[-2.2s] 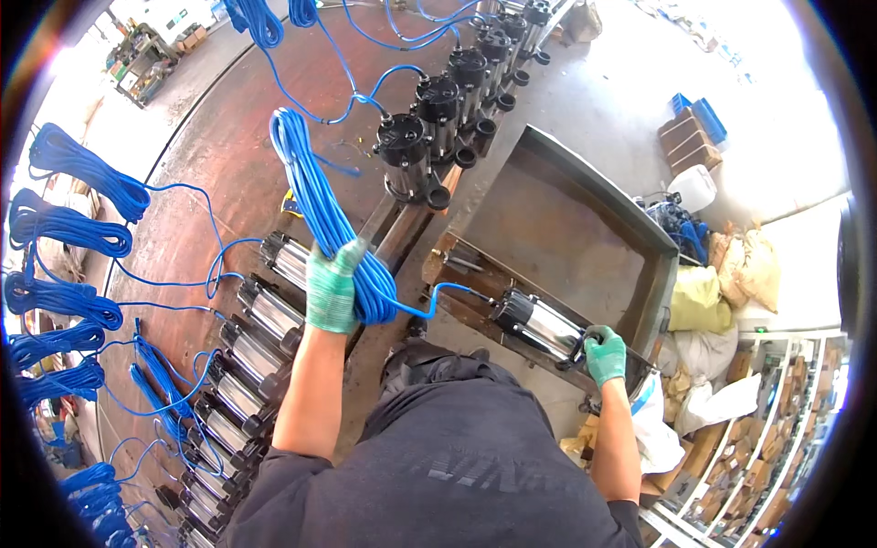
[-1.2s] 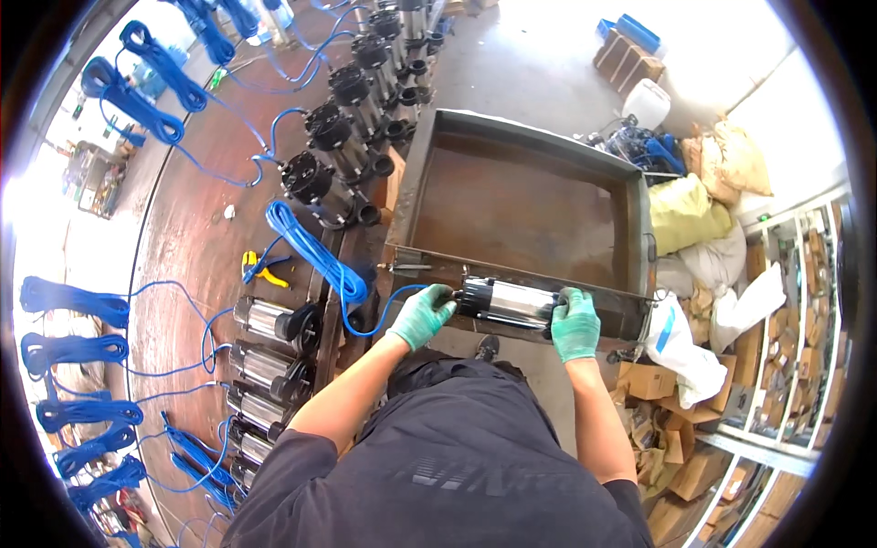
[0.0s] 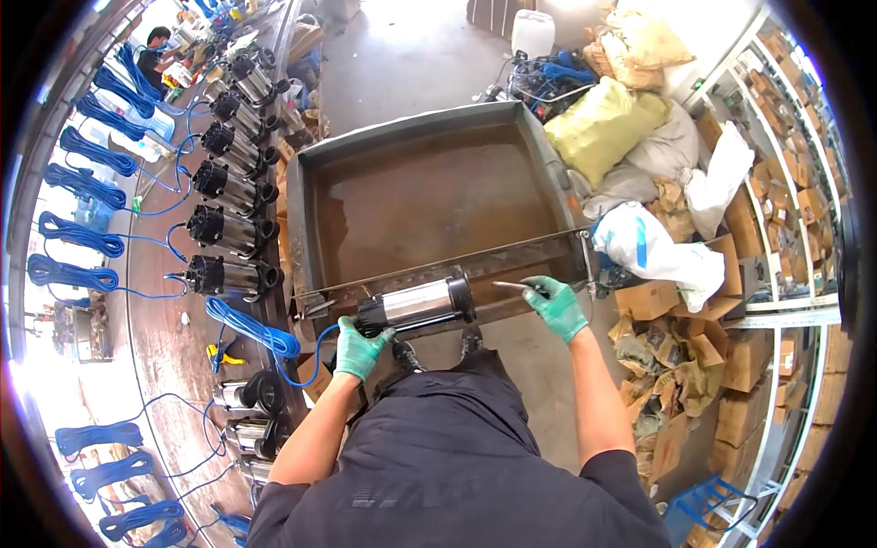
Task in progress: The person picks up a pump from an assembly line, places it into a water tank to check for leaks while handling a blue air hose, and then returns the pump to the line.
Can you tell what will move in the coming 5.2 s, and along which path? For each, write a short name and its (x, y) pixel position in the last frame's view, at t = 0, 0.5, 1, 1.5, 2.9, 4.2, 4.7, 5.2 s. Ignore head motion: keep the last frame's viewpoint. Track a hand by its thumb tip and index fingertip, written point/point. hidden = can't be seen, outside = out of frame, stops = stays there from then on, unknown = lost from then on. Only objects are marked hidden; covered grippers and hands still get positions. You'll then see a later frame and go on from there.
metal T-handle test fitting: (518, 286) (491, 292) stops
right hand: (525, 293)/(524, 283) (490, 293)/(487, 286) (501, 280)/(489, 280) (494, 272)/(499, 303) (503, 272)/(491, 289) (495, 286)/(490, 285) (494, 307)/(490, 286) (484, 282)/(485, 294)

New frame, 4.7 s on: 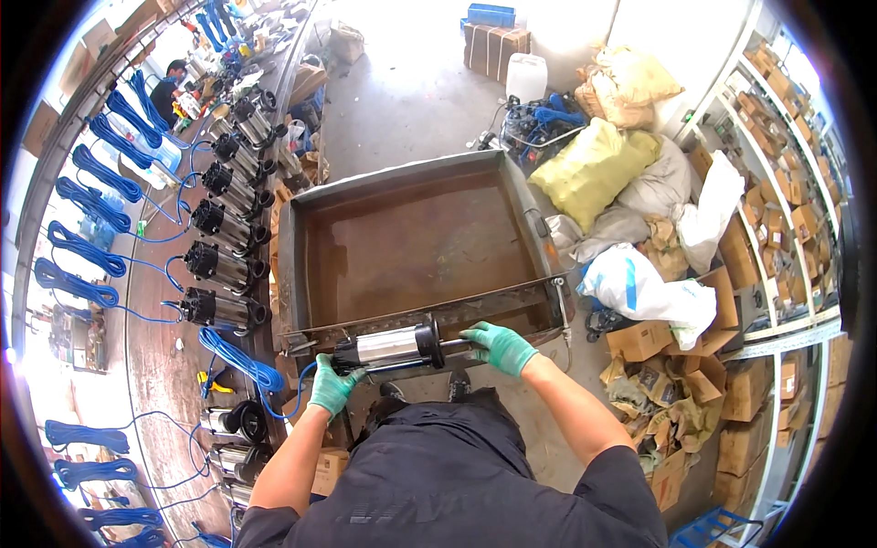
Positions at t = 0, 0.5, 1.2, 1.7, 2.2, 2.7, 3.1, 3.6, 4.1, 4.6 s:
metal air gun with hose: (562, 304) (562, 304) (560, 308) (531, 301) (490, 340) (488, 344) (529, 321) (560, 286) (562, 298) (550, 308)
left hand: (366, 370)/(342, 356) (363, 365)/(339, 352) (367, 369)/(341, 357) (370, 369)/(341, 358) (371, 370)/(338, 358) (372, 370)/(337, 359) (370, 369)/(339, 357) (369, 369)/(336, 357) (370, 366)/(340, 355) (308, 360)/(302, 353)
right hand: (468, 354)/(466, 333) (459, 329)/(462, 341) (555, 338)/(575, 331) (523, 298)/(528, 295) (494, 327)/(485, 335) (493, 329)/(484, 337) (524, 322)/(526, 312) (559, 284)/(567, 280) (555, 286)/(567, 281) (417, 314)/(427, 303)

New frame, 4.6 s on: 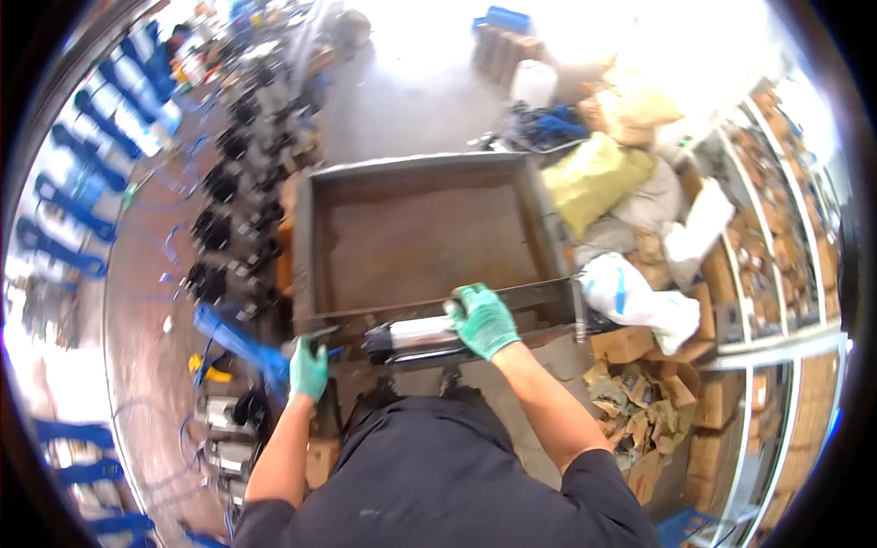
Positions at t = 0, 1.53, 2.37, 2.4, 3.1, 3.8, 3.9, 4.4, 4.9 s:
steel and black pump: (422, 337) (400, 337) (407, 336) stops
metal T-handle test fitting: (321, 333) (346, 347) stops
left hand: (321, 345)/(315, 336) (332, 341)/(335, 341) (339, 348)/(346, 339) (342, 353)/(346, 340) (341, 350)/(348, 338) (341, 352)/(342, 330) (345, 352)/(345, 332) (345, 353)/(341, 343) (339, 350)/(332, 342)

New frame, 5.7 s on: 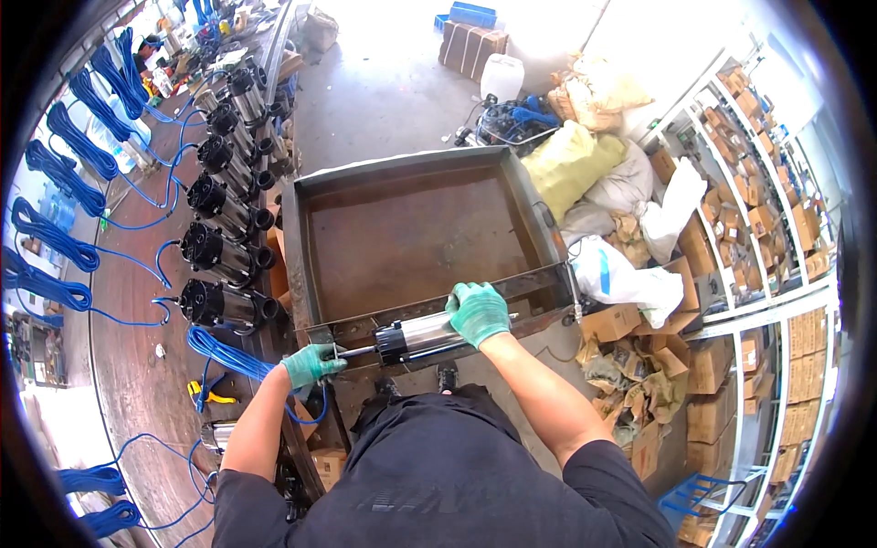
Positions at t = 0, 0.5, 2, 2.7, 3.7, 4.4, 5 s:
steel and black pump: (429, 334) (431, 333) (431, 336) (490, 333) stops
left hand: (348, 363)/(349, 359) (347, 362)/(340, 349) (345, 359)/(336, 327) (501, 432)/(479, 352) (360, 267)/(344, 220) (351, 285)/(334, 240) (368, 466)/(332, 391)
right hand: (454, 298)/(462, 297) (454, 299)/(461, 297) (447, 299)/(456, 296) (599, 341)/(594, 328) (658, 283)/(649, 260) (663, 279)/(651, 254) (710, 247)/(701, 218)

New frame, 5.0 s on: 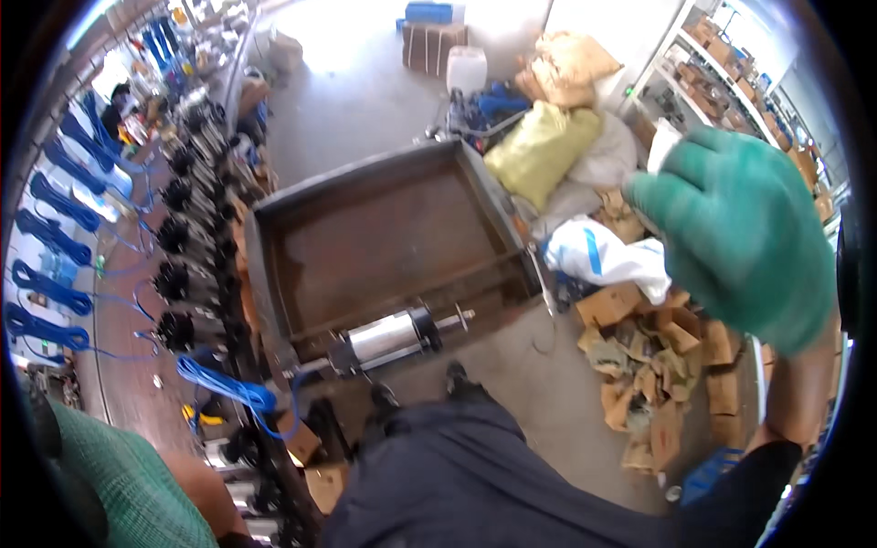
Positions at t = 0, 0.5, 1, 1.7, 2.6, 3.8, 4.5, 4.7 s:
steel and black pump: (384, 341) (384, 341) (384, 341) (376, 341) (398, 344) (402, 343) (417, 345) (420, 341)
metal air gun with hose: (540, 277) (561, 283) (498, 271) (301, 392) (309, 376) (572, 287) (546, 282) hidden
left hand: (188, 429)/(171, 367) (201, 433)/(189, 360) (386, 339)/(372, 311) (275, 359)/(290, 368) (306, 350)/(317, 365) (346, 394)/(350, 398) (300, 392)/(295, 393) (274, 373)/(269, 371)
right hand: (678, 224)/(654, 184) (566, 311)/(585, 298) (489, 322)/(490, 315) (431, 314)/(432, 304) (434, 311)/(434, 307) (576, 312)/(583, 298) (447, 327)/(443, 317) (454, 308)/(453, 307)

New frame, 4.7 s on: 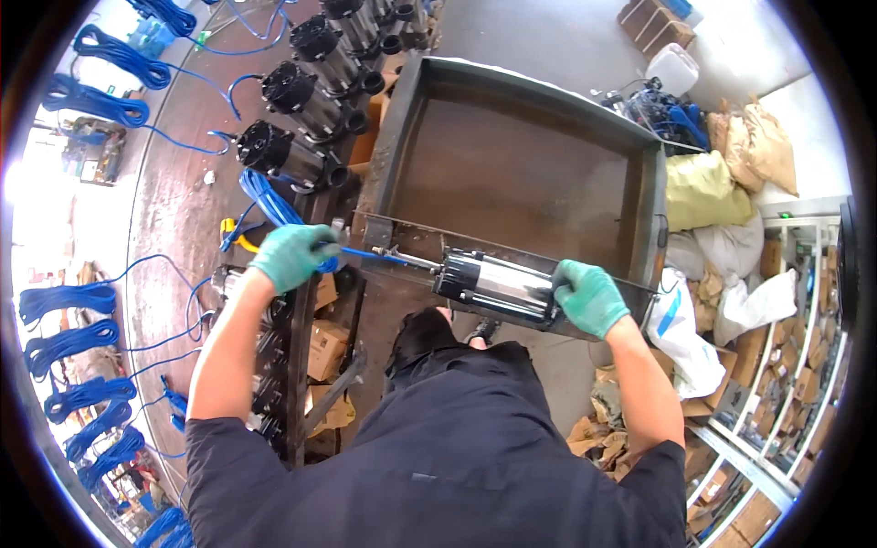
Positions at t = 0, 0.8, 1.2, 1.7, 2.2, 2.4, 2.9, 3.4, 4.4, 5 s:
steel and black pump: (503, 288) (531, 214) (517, 206) stops
left hand: (337, 247)/(330, 240) (422, 200)/(421, 195) (416, 200)/(412, 198) (411, 196)/(406, 194) (406, 192)/(398, 192) stops
right hand: (563, 285)/(560, 282) (567, 213)/(572, 203) (551, 207)/(557, 193) (634, 259)/(636, 258) (628, 252)/(630, 260) stops

